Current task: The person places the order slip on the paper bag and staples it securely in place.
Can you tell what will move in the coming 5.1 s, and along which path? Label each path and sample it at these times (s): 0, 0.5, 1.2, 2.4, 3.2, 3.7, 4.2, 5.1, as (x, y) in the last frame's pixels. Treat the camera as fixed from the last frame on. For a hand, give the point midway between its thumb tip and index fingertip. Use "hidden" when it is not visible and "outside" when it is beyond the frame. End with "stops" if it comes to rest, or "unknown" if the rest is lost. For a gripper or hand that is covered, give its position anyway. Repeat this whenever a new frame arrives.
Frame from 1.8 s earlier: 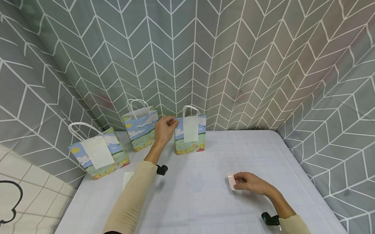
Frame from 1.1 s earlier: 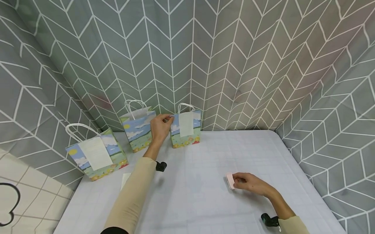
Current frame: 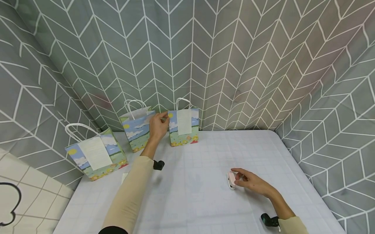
white paper order slip: (124, 179) (124, 179) (124, 179) (124, 179) (124, 179) (140, 189) (139, 190) (138, 193)
left hand: (167, 115) (163, 119) (140, 145) (131, 177) (130, 180) (129, 183) stops
right hand: (233, 178) (233, 174) (209, 152) (165, 134) (154, 130) (151, 127) (150, 125) (151, 130)

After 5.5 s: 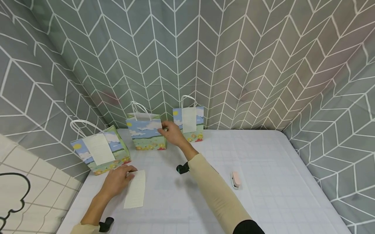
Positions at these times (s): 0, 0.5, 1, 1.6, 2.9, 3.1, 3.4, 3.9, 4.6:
landscape-print paper bag: (146, 132) (148, 136) (151, 140) (159, 144) (170, 156) (173, 157) (176, 159) (181, 163) (187, 166)
white paper order slip: (136, 189) (139, 187) (146, 180) (156, 167) (172, 157) (174, 157) (176, 158) (180, 162) (187, 164)
left hand: (132, 176) (137, 172) (142, 167) (150, 162) (164, 149) (166, 150) (170, 150) (175, 154) (178, 154)
right hand: (156, 129) (160, 134) (165, 139) (173, 144) (186, 155) (189, 156) (193, 159) (199, 163) (203, 155)

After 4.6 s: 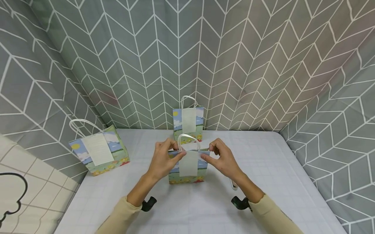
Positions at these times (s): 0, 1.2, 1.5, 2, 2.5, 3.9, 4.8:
small pink stapler: (234, 185) (234, 185) (234, 185) (234, 185) (234, 180) (234, 179) (222, 155)
right hand: (204, 155) (198, 157) (201, 157) (219, 161) (232, 175) (233, 181) (218, 155)

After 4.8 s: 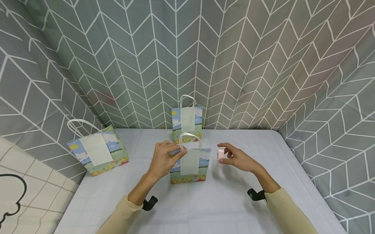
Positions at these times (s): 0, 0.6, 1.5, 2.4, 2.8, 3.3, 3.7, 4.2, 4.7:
small pink stapler: (221, 155) (208, 135) (191, 141) (194, 147) stops
right hand: (218, 155) (204, 135) (186, 144) (189, 149) (189, 148) (188, 149) (189, 149) (189, 149) (193, 154)

